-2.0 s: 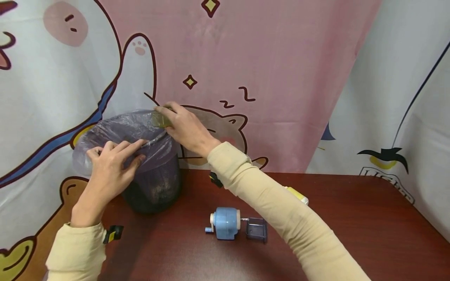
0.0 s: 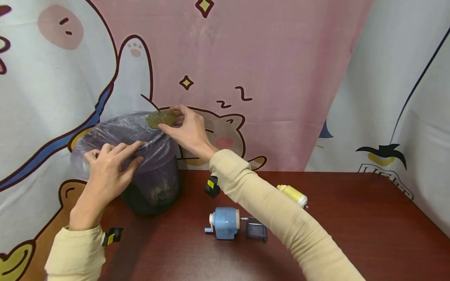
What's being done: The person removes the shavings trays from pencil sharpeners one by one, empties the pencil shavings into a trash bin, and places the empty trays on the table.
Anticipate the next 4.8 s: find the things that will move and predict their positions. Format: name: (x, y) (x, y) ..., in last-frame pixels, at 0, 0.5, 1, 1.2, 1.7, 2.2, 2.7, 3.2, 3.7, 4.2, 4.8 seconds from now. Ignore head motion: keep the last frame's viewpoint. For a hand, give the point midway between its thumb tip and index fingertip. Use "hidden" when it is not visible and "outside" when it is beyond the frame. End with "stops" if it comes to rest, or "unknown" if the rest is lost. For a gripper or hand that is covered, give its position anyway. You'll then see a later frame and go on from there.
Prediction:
translucent yellow shavings tray: (162, 119) (163, 118) (168, 119) (170, 119) (176, 120) (186, 121) (194, 123) (200, 126) (205, 127) (210, 130) (220, 133)
right hand: (169, 117) (170, 117) (175, 117) (178, 117) (183, 118) (193, 119) (202, 122) (209, 124) (214, 127) (219, 130) (229, 133)

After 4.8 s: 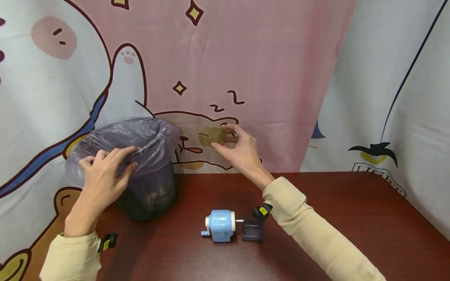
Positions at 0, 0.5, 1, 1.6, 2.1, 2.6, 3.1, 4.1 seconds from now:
translucent yellow shavings tray: (212, 137) (223, 140) (233, 143) (247, 144) (261, 147) (269, 153) (280, 156) (290, 170)
right hand: (221, 136) (233, 141) (244, 144) (256, 145) (270, 148) (279, 153) (290, 157) (301, 171)

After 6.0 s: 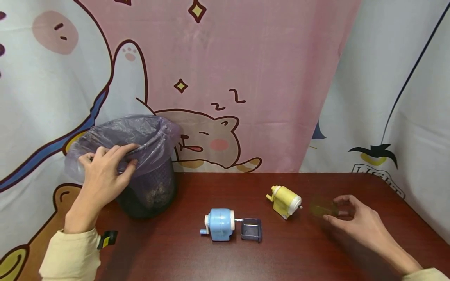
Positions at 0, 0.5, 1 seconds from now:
translucent yellow shavings tray: (324, 208) (316, 220) (311, 224)
right hand: (334, 210) (326, 221) (322, 227)

